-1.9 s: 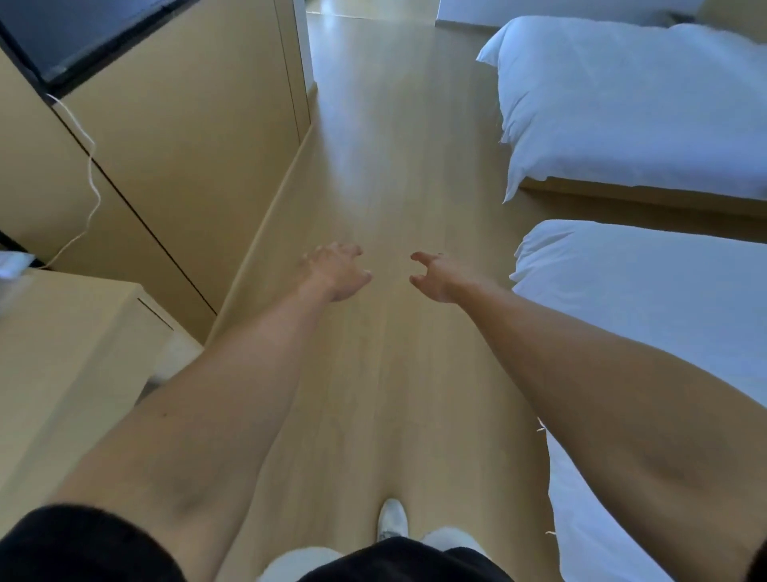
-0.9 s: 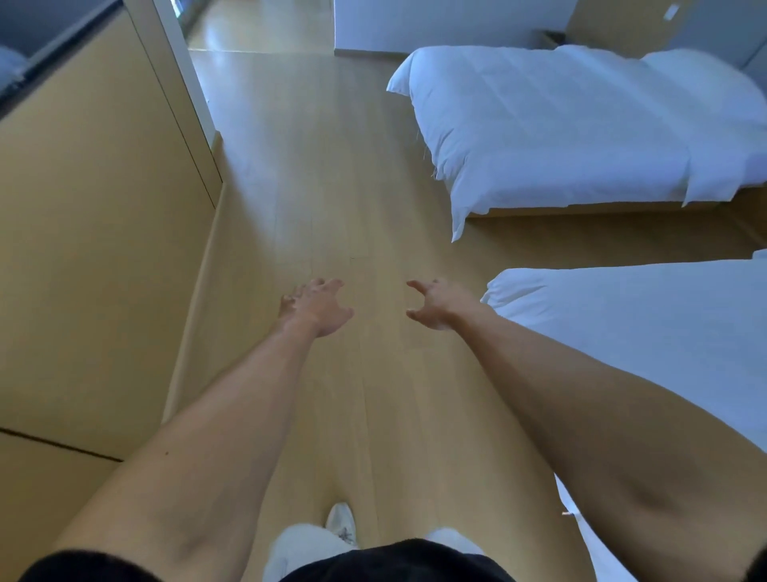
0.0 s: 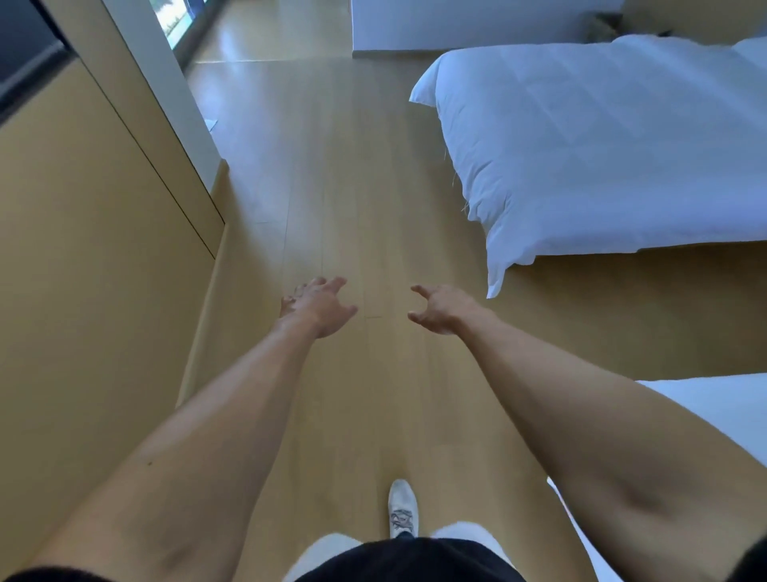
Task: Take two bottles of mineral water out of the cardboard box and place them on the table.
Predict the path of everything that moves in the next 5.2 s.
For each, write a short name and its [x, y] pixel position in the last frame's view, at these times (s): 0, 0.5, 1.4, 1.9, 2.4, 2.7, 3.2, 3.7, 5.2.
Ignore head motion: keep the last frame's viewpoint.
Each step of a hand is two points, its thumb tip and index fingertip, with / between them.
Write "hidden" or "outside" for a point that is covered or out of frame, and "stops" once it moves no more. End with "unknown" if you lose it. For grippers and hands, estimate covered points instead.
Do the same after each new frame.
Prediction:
left hand: [355, 305]/[342, 278] [352, 210]/[340, 198] [325, 97]/[321, 93] [332, 53]/[327, 52] [316, 22]/[314, 22] [318, 7]/[318, 7] outside outside outside
right hand: [409, 310]/[414, 283] [395, 210]/[401, 196] [363, 99]/[373, 94] [363, 57]/[371, 52] [342, 30]/[349, 27] [341, 15]/[349, 13] [354, 1]/[361, 0] outside outside

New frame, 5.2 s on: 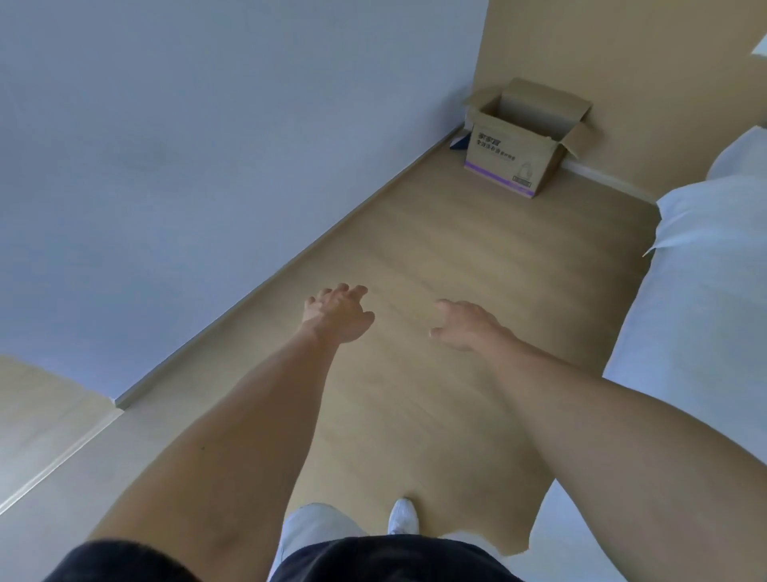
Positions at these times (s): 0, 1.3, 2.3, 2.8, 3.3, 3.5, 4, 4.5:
left hand: [368, 311]/[364, 286] [444, 110]/[448, 106] [503, 50]/[503, 52] [527, 40]/[530, 42] [536, 50]/[537, 51] [536, 56]/[537, 57] [513, 91]/[515, 92] [505, 106]/[507, 106]
right hand: [432, 331]/[438, 305] [480, 126]/[492, 120] [528, 61]/[536, 66] [550, 56]/[559, 58] [563, 66]/[570, 70] [562, 71]/[569, 74] [544, 107]/[551, 110] [545, 120]/[552, 123]

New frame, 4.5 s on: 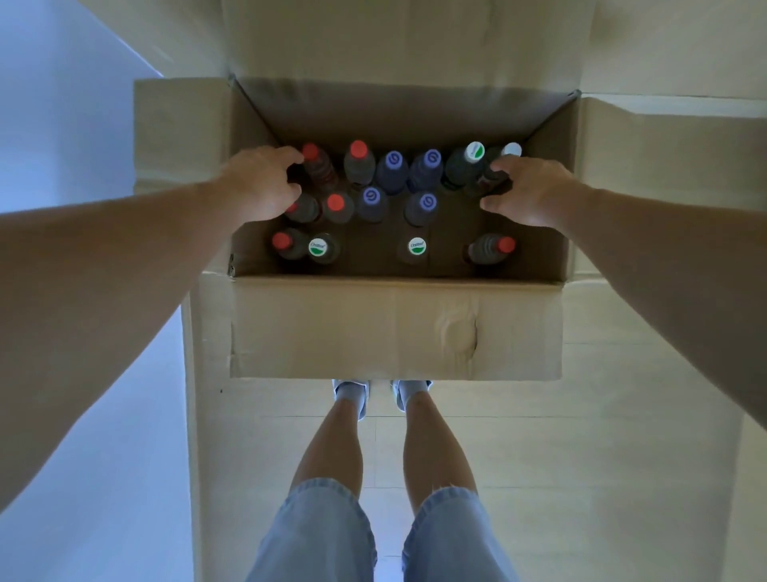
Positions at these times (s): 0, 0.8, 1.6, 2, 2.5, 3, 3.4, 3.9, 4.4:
white-capped water bottle with red and white label: [497, 168] [497, 168] [497, 168] [497, 168] [488, 174] [486, 177] [485, 177] [485, 180] [489, 192]
left hand: [298, 181]/[298, 149] [323, 200]/[320, 172] [313, 200]/[312, 170] [295, 194]/[301, 165] [291, 196]/[297, 172] [336, 253]/[325, 231] [336, 264]/[329, 233] [344, 228]/[327, 220] [344, 229]/[335, 179]
right hand: [479, 196]/[493, 160] [472, 223]/[485, 188] [478, 197]/[495, 162] [483, 193]/[504, 142] [488, 194]/[503, 161] [488, 200]/[498, 162] [491, 191]/[498, 160] [491, 185]/[499, 164] [495, 196]/[500, 174]

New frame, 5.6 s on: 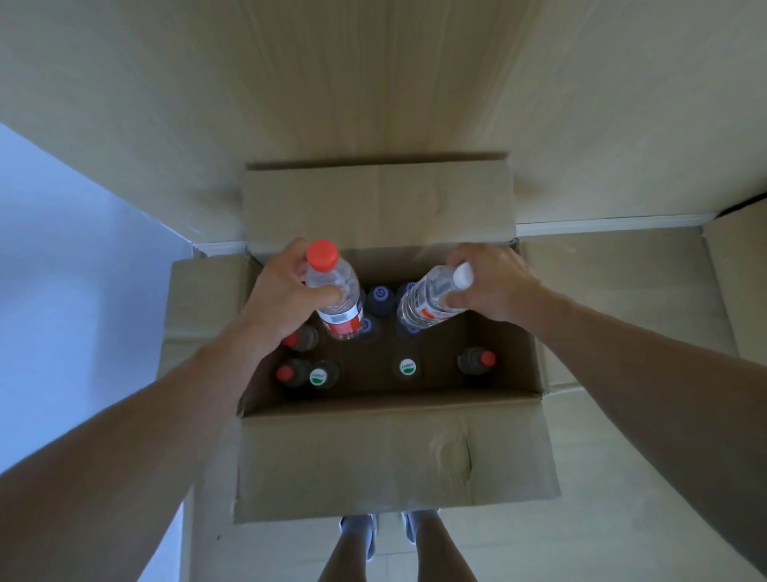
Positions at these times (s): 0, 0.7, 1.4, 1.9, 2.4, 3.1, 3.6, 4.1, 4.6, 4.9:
red-capped water bottle with red label: [336, 294] [298, 207] [525, 117] hidden hidden hidden hidden hidden hidden hidden
white-capped water bottle with red and white label: [433, 298] [557, 144] hidden hidden hidden hidden hidden hidden hidden hidden
left hand: [342, 299]/[329, 268] outside/[367, 59] unknown
right hand: [440, 299]/[448, 266] outside/[537, 42] unknown

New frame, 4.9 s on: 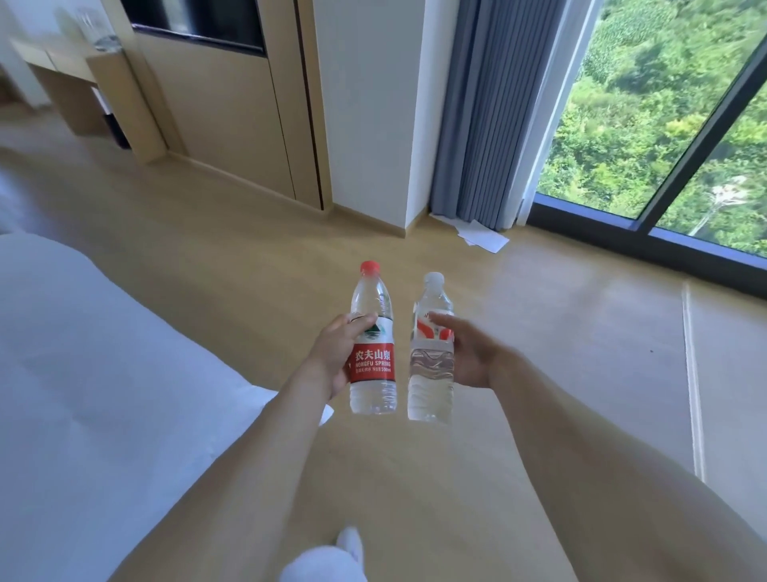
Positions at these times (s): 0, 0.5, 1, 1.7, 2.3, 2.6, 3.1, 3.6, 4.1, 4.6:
red-capped water bottle with red label: [372, 342] [372, 249] [319, 192] [247, 147] [190, 142] [168, 136] [140, 126] [114, 116] [79, 107] [61, 98]
white-capped water bottle with red and white label: [431, 349] [410, 250] [350, 192] [276, 142] [213, 137] [192, 132] [163, 126] [137, 116] [101, 106] [82, 97]
left hand: [377, 319]/[375, 322] [378, 232]/[372, 241] [322, 173]/[319, 186] [246, 135]/[240, 145] [189, 131]/[185, 140] [167, 125]/[164, 135] [138, 117]/[136, 126] [111, 107]/[111, 116] [79, 100]/[78, 108] [61, 91]/[60, 98]
right hand: [426, 319]/[414, 331] [403, 233]/[399, 243] [343, 180]/[341, 189] [267, 132]/[268, 142] [203, 127]/[206, 141] [182, 122]/[186, 136] [154, 117]/[158, 130] [128, 107]/[132, 119] [94, 100]/[97, 109] [77, 91]/[77, 98]

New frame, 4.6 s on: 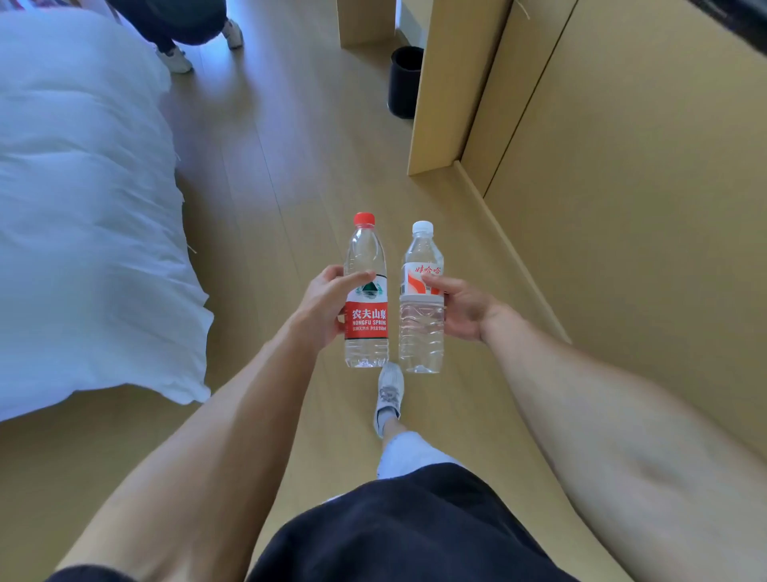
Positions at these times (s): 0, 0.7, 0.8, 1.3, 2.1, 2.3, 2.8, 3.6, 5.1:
red-capped water bottle with red label: [366, 293] [331, 128] [322, 113] [290, 31] outside outside outside outside outside
white-capped water bottle with red and white label: [422, 300] [377, 132] [367, 119] [328, 37] outside outside outside outside outside
left hand: [376, 277]/[363, 277] [337, 109]/[328, 120] [328, 95]/[320, 106] [295, 15]/[292, 27] outside outside outside outside outside
right hand: [417, 280]/[404, 287] [370, 111]/[363, 129] [361, 98]/[354, 118] [324, 12]/[323, 38] outside outside outside outside outside

